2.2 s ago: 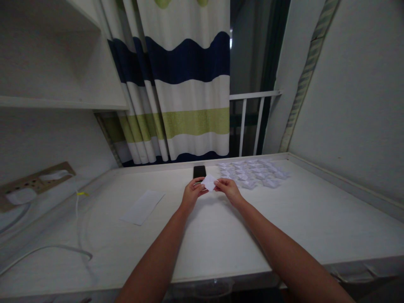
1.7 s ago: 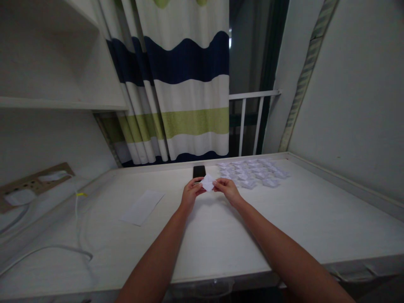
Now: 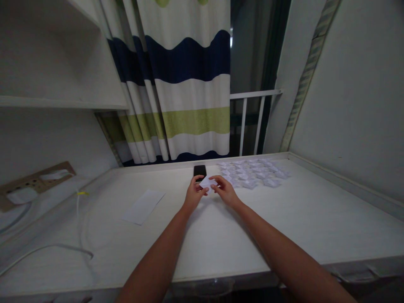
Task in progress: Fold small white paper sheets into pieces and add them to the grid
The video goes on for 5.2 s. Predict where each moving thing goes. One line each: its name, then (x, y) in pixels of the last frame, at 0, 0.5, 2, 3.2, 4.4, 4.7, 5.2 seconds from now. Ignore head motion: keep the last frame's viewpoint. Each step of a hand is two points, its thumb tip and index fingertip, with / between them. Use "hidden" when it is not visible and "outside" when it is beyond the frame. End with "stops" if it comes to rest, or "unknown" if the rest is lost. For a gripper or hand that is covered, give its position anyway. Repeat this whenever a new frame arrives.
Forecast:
left hand: (210, 189)/(204, 178) (210, 189)/(207, 181) (209, 187)/(209, 185) stops

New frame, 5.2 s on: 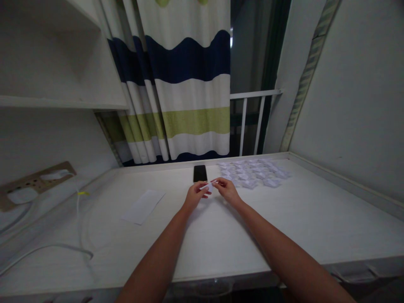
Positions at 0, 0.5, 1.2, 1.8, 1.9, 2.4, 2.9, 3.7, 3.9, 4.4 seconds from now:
left hand: (210, 188)/(208, 186) (211, 191)/(210, 187) (212, 191)/(208, 185) (207, 189)/(206, 184) (206, 188)/(206, 184) (209, 189)/(205, 182) (212, 192)/(210, 185) (215, 195)/(214, 196) (214, 194)/(214, 195) (209, 186)/(210, 191)

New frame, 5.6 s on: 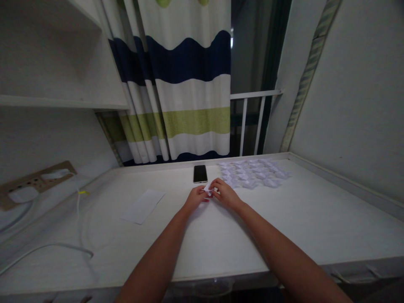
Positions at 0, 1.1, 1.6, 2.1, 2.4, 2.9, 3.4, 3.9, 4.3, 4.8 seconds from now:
folded white paper boat: (208, 190) (209, 188) (208, 185) (207, 188) (206, 192) (205, 194) (207, 198) (205, 189) stops
left hand: (211, 193)/(211, 190) (211, 190)/(210, 186) (209, 187)/(207, 186) (205, 185)/(208, 186) (206, 188)/(209, 188) (206, 186)/(208, 192) (208, 186)/(211, 198) (203, 184)/(208, 186) (207, 185)/(206, 186) (211, 189)/(209, 188)

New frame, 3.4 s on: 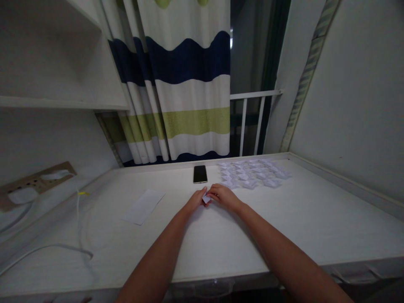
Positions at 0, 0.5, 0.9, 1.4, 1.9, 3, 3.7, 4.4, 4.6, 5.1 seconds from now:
folded white paper boat: (206, 199) (205, 190) (207, 188) (207, 189) (206, 187) (206, 183) (204, 183) (207, 186) stops
left hand: (208, 187)/(211, 198) (203, 185)/(208, 186) (206, 186)/(205, 186) (210, 189)/(209, 188) (202, 182)/(201, 181) (197, 179)/(196, 180) (207, 186)/(207, 184) (210, 188)/(210, 188) (208, 186)/(209, 188) (207, 185)/(207, 189)
right hand: (207, 196)/(207, 198) (208, 194)/(206, 191) (210, 190)/(208, 189) (210, 187)/(210, 187) (213, 184)/(214, 183) (216, 180)/(218, 181) (212, 184)/(213, 180) (209, 188)/(210, 186) stops

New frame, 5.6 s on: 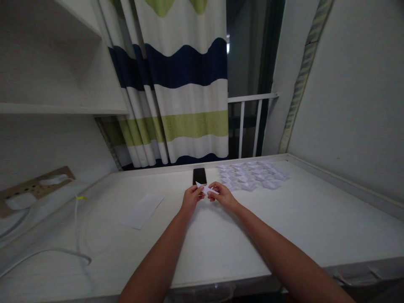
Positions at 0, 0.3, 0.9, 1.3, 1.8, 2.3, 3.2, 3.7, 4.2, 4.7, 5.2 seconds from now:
left hand: (205, 187)/(205, 188) (206, 187)/(206, 189) (203, 185)/(205, 185) (198, 183)/(200, 185) (202, 185)/(202, 187) (202, 185)/(201, 185) (207, 189)/(206, 184) (208, 189)/(208, 186) (210, 193)/(209, 186) stops

